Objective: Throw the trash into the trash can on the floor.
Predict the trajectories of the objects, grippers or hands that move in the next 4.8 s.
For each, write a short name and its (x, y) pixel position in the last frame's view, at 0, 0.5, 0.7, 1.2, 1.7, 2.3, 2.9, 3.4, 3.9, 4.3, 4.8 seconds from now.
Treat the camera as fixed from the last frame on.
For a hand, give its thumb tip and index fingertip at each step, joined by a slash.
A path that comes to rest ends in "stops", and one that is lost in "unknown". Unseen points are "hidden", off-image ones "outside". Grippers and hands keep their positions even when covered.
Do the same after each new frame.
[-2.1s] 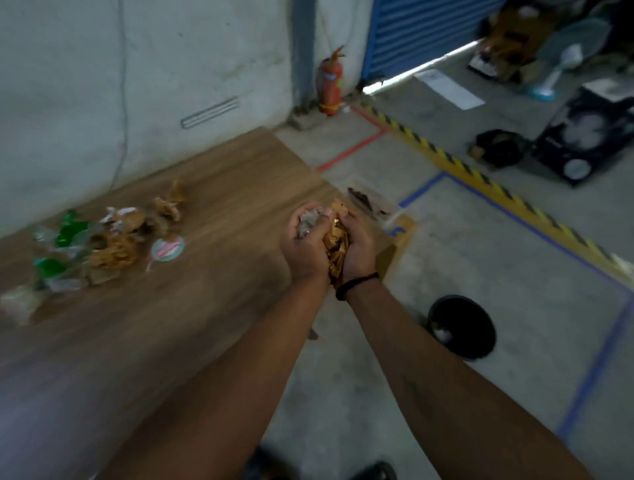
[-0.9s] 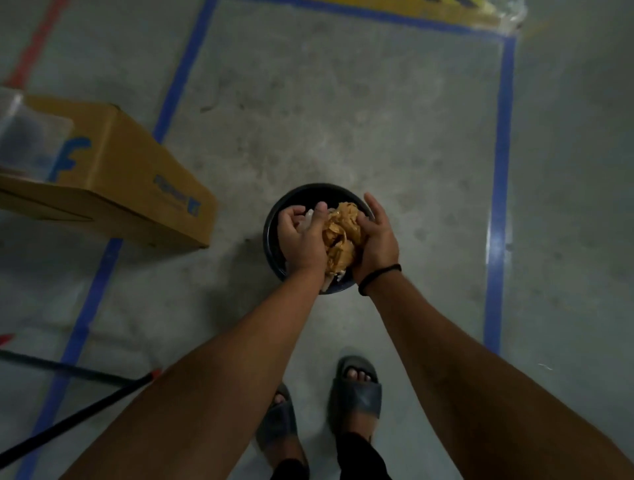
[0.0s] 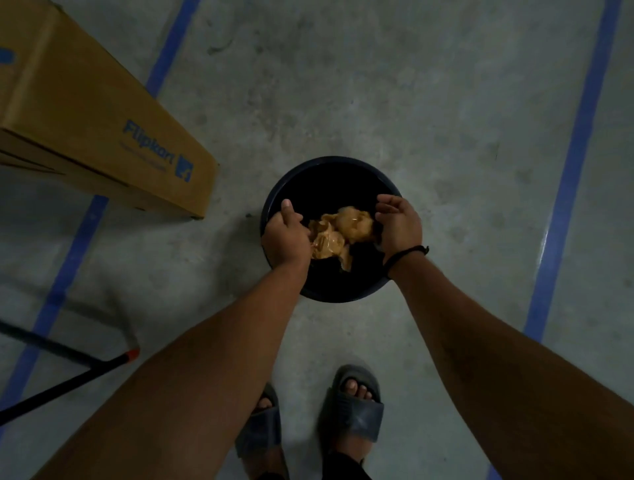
crumpled brown tape and clear plastic wad: (340, 235) (324, 251) (324, 251) (324, 251) hidden hidden hidden hidden hidden hidden hidden
left hand: (281, 200)/(301, 218) (276, 193)/(315, 210) (260, 183)/(306, 191) unknown
right hand: (380, 221)/(376, 201) (317, 243)/(307, 224) (326, 226)/(328, 212) unknown

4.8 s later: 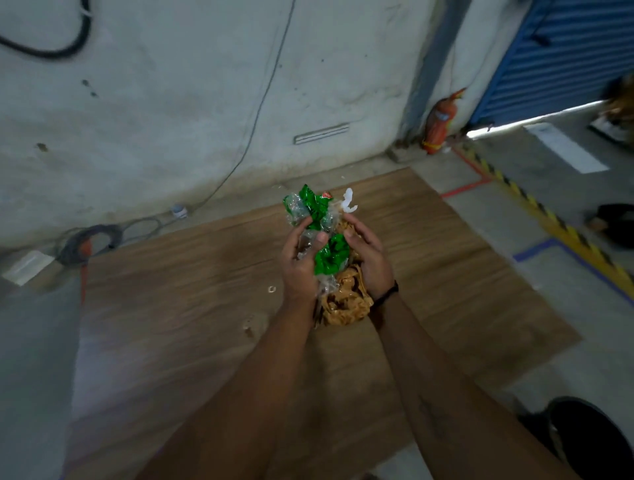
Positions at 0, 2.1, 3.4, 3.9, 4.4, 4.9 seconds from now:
bunch of green wrappers and brown tape: (331, 257) (586, 448) (574, 433) stops
left hand: (333, 231)/(315, 215) (571, 412)/(560, 417) outside outside outside/(481, 439) (218, 385)/(224, 367)
right hand: (340, 234)/(339, 219) (633, 470)/(622, 465) outside outside outside/(589, 358) (405, 268)/(376, 269)

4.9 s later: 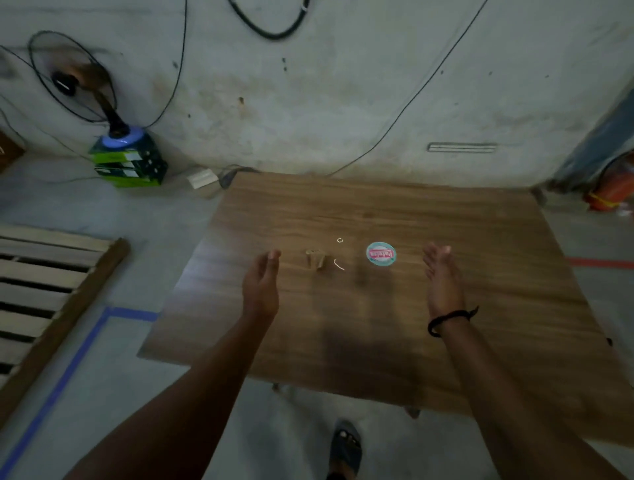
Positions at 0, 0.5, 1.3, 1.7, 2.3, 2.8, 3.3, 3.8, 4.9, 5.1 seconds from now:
small cardboard scrap with white bits: (316, 259) (316, 259) (335, 258) (349, 254) (331, 266) (334, 278) (372, 248) outside outside outside
left hand: (272, 253)/(281, 251) (297, 233)/(301, 231) (314, 237)/(329, 234) (303, 225)/(312, 223) (310, 236)/(313, 236) (300, 243)/(318, 238) (345, 202)/(363, 196) outside outside outside
right hand: (444, 243)/(423, 242) (365, 234)/(372, 231) (351, 243)/(333, 239) (370, 221)/(356, 228) (329, 243)/(319, 247) (341, 248)/(326, 242) (383, 213)/(374, 202) outside outside outside

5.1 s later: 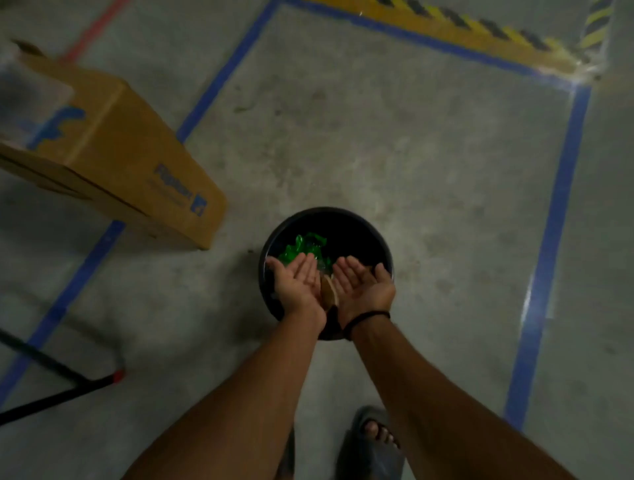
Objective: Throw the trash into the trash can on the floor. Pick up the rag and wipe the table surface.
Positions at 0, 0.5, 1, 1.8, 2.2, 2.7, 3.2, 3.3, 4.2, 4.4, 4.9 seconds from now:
left hand: (270, 256)/(307, 254) (290, 233)/(321, 241) (279, 226)/(320, 237) unknown
right hand: (375, 264)/(343, 260) (315, 245)/(309, 236) (310, 288)/(305, 255) unknown

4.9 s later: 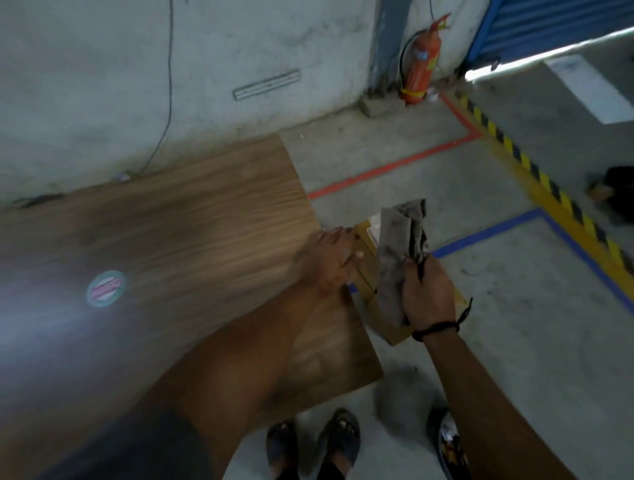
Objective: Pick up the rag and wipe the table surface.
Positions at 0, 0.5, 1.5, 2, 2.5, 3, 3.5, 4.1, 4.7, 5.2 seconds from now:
grey-pink rag: (401, 255) (316, 283) (256, 354) (337, 309) (317, 290) (305, 286) (310, 253) (304, 230) (269, 228) (258, 207)
left hand: (357, 250)/(351, 242) (188, 355)/(186, 331) (131, 391)/(150, 366) (131, 389)/(149, 365) (132, 389)/(151, 365) (134, 384)/(154, 367) (135, 383)/(154, 365) (142, 373)/(145, 372) (161, 288)/(168, 280) (161, 288)/(168, 282)
right hand: (409, 259)/(411, 270) (322, 304)/(316, 282) (236, 404)/(246, 379) (320, 336)/(323, 304) (312, 323)/(306, 288) (300, 307)/(295, 284) (295, 281)/(300, 253) (290, 250)/(293, 231) (244, 250)/(257, 224) (236, 229)/(246, 205)

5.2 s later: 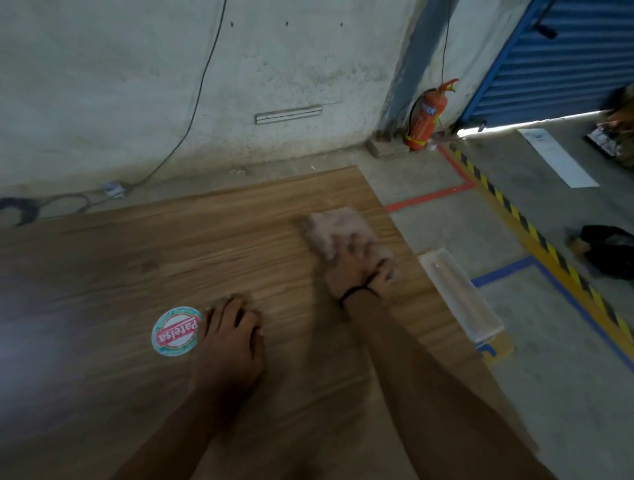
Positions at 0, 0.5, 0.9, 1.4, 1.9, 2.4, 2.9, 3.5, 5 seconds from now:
grey-pink rag: (347, 240) (349, 209) (355, 186) (337, 180) (252, 207) (187, 227) (147, 227) (51, 257) (165, 209)
left hand: (256, 332)/(256, 323) (258, 329)/(259, 323) (260, 328)/(261, 320) (262, 322)/(263, 318) (262, 326)/(262, 316) (238, 325)/(243, 299) (33, 391)/(45, 367) (40, 396)/(52, 369) outside
right hand: (329, 264)/(336, 237) (333, 229)/(336, 206) (342, 198)/(347, 184) (320, 194)/(324, 175) (236, 227)/(234, 205) (173, 251)/(174, 229) (127, 247)/(138, 220) (30, 283)/(39, 254) (132, 227)/(159, 211)

